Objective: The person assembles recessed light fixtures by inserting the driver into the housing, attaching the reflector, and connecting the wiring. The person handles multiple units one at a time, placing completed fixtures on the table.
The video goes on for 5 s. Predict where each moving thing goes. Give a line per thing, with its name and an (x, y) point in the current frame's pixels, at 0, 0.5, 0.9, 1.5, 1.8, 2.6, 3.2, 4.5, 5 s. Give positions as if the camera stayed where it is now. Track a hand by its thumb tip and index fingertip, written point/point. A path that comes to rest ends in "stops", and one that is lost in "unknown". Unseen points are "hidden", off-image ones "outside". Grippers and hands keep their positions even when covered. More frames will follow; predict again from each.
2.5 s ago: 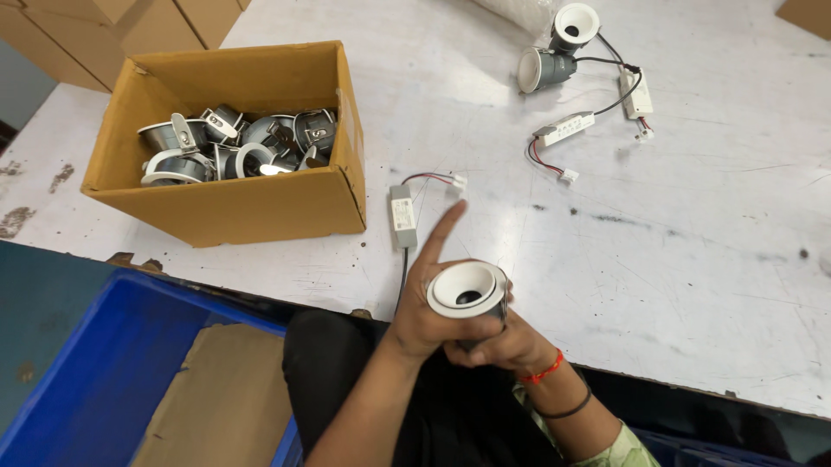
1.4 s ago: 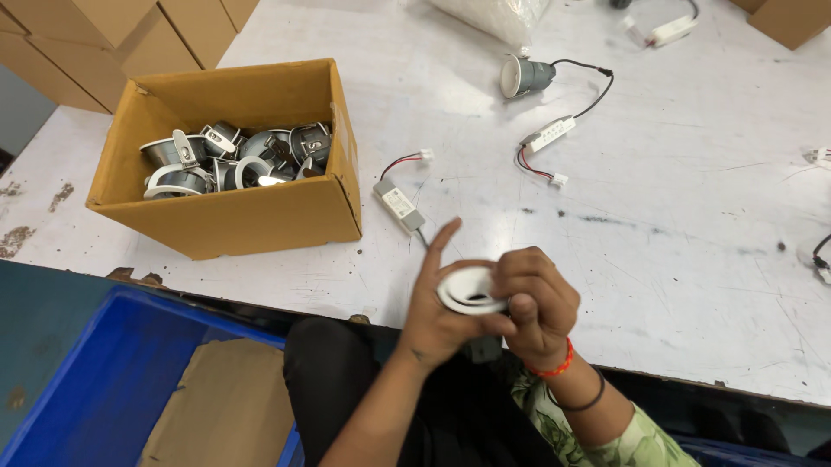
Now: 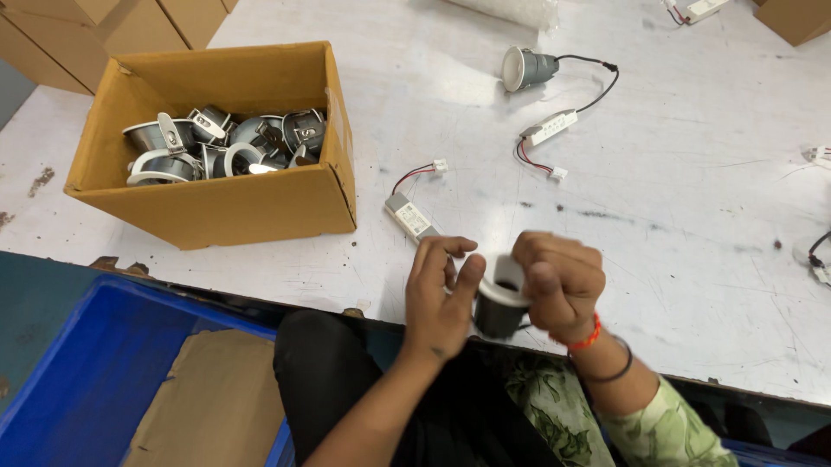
grey downlight with white trim and wired driver: (500, 298) (484, 258) (487, 260) (492, 288) (509, 309) (490, 329) hidden hidden hidden
left hand: (483, 262)/(475, 256) (476, 259)/(472, 238) (480, 267)/(474, 257) (502, 310)/(495, 247) (518, 333)/(512, 289) (515, 347)/(502, 317) (514, 354)/(497, 336) (566, 363)/(557, 315) (600, 385)/(587, 340)
right hand: (529, 267)/(538, 290) (503, 257)/(499, 235) (508, 271)/(505, 253) (528, 278)/(514, 267) (527, 266)/(513, 277) (471, 325)/(495, 310) (433, 370)/(468, 353) (431, 288)/(434, 267) unknown

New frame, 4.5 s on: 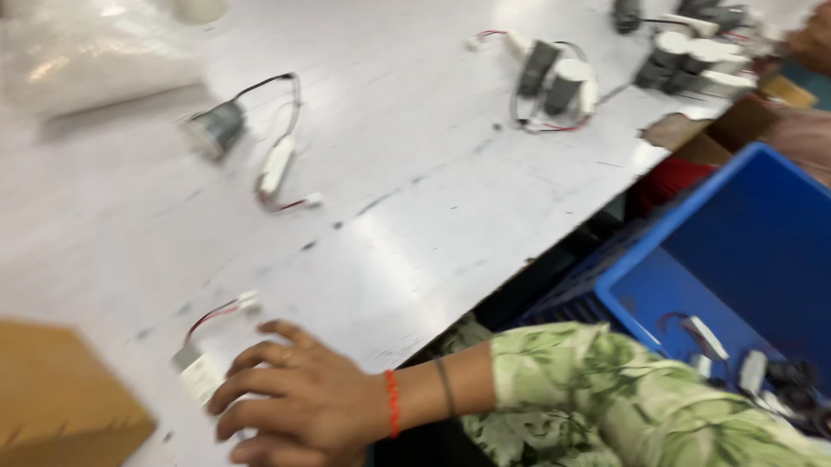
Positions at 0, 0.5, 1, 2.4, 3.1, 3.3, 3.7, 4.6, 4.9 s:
grey downlight with white trim and wired driver: hidden hidden hidden (175, 361) (197, 323) (192, 331) (195, 332) (276, 341) (278, 315)
left hand: (430, 389)/(397, 349) (472, 370)/(441, 337) (416, 360)/(375, 337) (224, 328)/(163, 341) (246, 315)/(182, 319) (239, 324)/(192, 325) (245, 328)/(175, 328) (282, 334)/(246, 318) (263, 342)/(237, 305)

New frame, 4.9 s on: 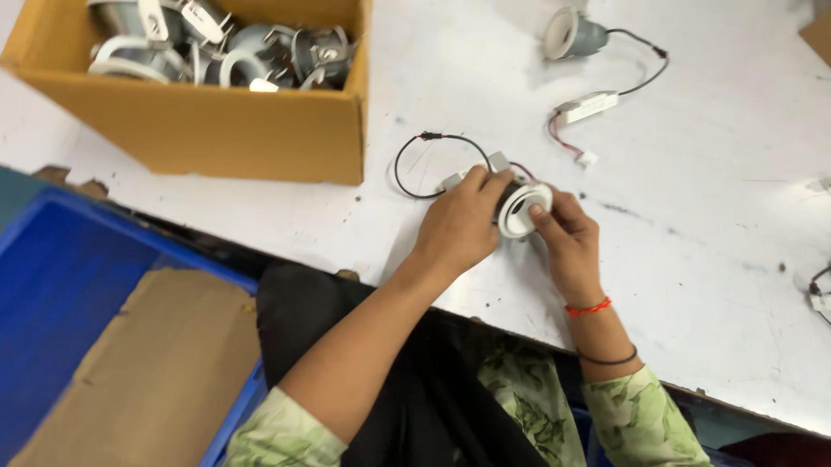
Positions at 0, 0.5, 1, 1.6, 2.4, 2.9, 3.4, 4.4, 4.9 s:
grey downlight with white trim and wired driver: (518, 209) (497, 195) (494, 198) (487, 213) (531, 265) (527, 262) (515, 209) (508, 227) (506, 249)
left hand: (495, 216)/(514, 174) (493, 203)/(490, 187) (495, 211)/(492, 202) (493, 246)/(487, 188) (528, 286)/(514, 261) (531, 286)/(518, 254) (544, 247)/(517, 190) (565, 263)/(503, 121) (562, 283)/(510, 132)
right hand: (534, 209)/(530, 189) (515, 216)/(508, 194) (509, 219)/(510, 205) (516, 215)/(506, 208) (563, 223)/(543, 247) (550, 193)/(540, 237) (583, 199)/(550, 198) (480, 282)/(471, 251) (466, 272)/(467, 239)

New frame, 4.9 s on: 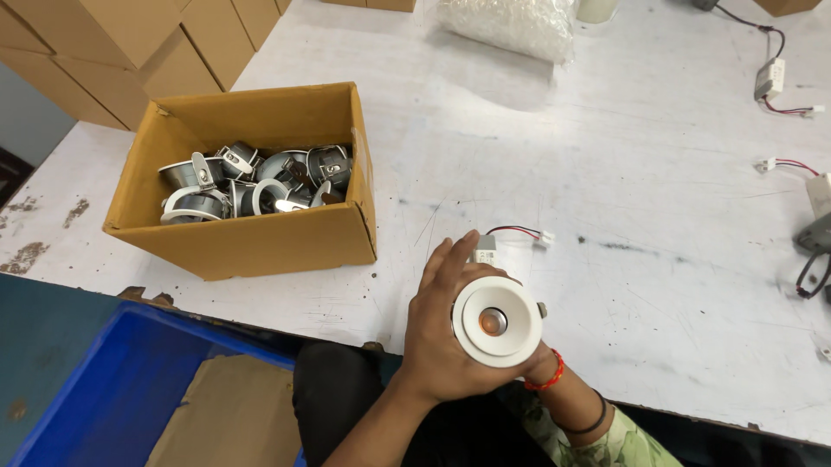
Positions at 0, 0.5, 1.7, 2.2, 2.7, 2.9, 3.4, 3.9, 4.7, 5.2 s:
grey downlight with white trim and wired driver: (496, 322) (497, 296) (648, 57) (645, 54) (656, 57) (658, 64) (651, 42) (626, 63) stops
left hand: (541, 353)/(468, 235) (535, 354)/(459, 216) (420, 253)/(449, 242) (433, 259)/(452, 251) (442, 256)/(456, 248) (443, 258)/(457, 248) (440, 264)/(456, 252) (441, 264)/(459, 255) (420, 267)/(420, 249) (265, 198)/(222, 175)
right hand: (474, 341)/(470, 308) (484, 313)/(483, 284) (614, 66)/(652, 72) (619, 65)/(652, 69) (627, 67)/(692, 47) (629, 74)/(674, 74) (615, 63)/(656, 58) (639, 49)/(675, 40) (653, 200)/(640, 214) (614, 233)/(613, 240)

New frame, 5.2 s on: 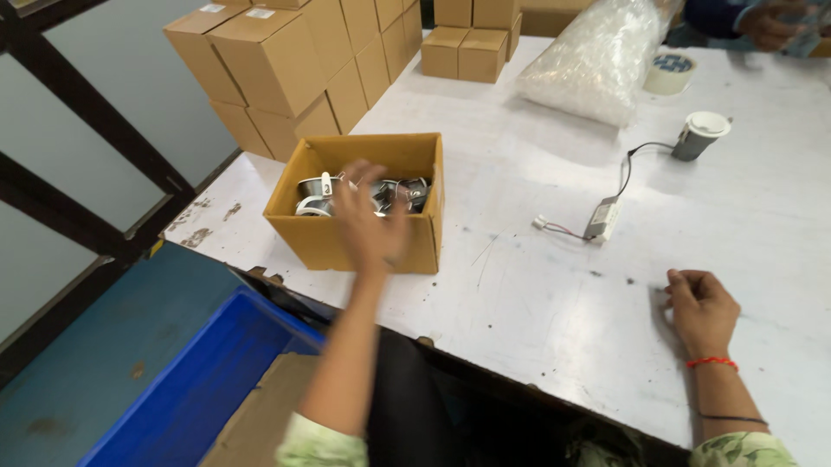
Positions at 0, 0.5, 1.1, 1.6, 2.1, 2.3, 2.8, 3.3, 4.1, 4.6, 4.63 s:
white trim ring with spring clips: hidden hidden (571, 298) (583, 315) (571, 314) (570, 312) (569, 310) (585, 333) (566, 308) (585, 267) (589, 265)
grey light body with white reflector and wired driver: outside outside outside (696, 249) (590, 234) (593, 233) (600, 239) (607, 235) (597, 234) (793, 191) (785, 204)
left hand: (403, 188)/(381, 170) (398, 197)/(373, 189) (579, 323)/(561, 307) (592, 340)/(574, 320) (577, 347)/(569, 313) (571, 346)/(569, 281) (583, 340)/(573, 283) (587, 358)/(606, 289) (581, 340)/(566, 279) (622, 296)/(574, 216) (627, 294)/(576, 211)
right hand: (676, 272)/(676, 280) (679, 284)/(675, 293) (804, 315)/outside (620, 295)/(633, 281) (742, 298)/(800, 290) (744, 314)/(798, 295) (658, 336)/(659, 307) (601, 342)/(589, 307) (588, 245)/(603, 210) (727, 197)/outside (717, 209)/outside

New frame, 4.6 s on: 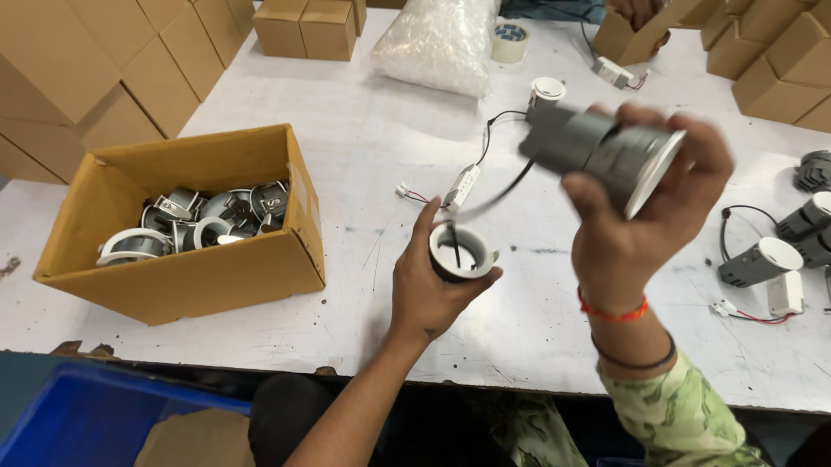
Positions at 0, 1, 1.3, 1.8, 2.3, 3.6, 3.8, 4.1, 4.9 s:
white trim ring with spring clips: (461, 253) (519, 265) (520, 263) (483, 253) (506, 329) (464, 329) (456, 321) (482, 354) (487, 381)
grey light body with white reflector and wired driver: (604, 153) (521, 249) (518, 254) (483, 247) (510, 320) (466, 325) (456, 315) (478, 343) (482, 371)
left hand: (503, 275)/(437, 197) (566, 306)/(500, 161) (567, 301)/(491, 168) (538, 267)/(458, 178) (490, 390)/(525, 219) (518, 354)/(434, 246) (498, 351)/(428, 244) (485, 358)/(473, 287) (485, 383)/(483, 336)
right hand: (565, 179)/(668, 135) (530, 334)/(520, 244) (488, 321)/(480, 274) (444, 285)/(472, 241) (496, 388)/(463, 321) (435, 367)/(435, 343) (471, 347)/(464, 310) (487, 302)/(464, 300) (485, 323)/(479, 343)

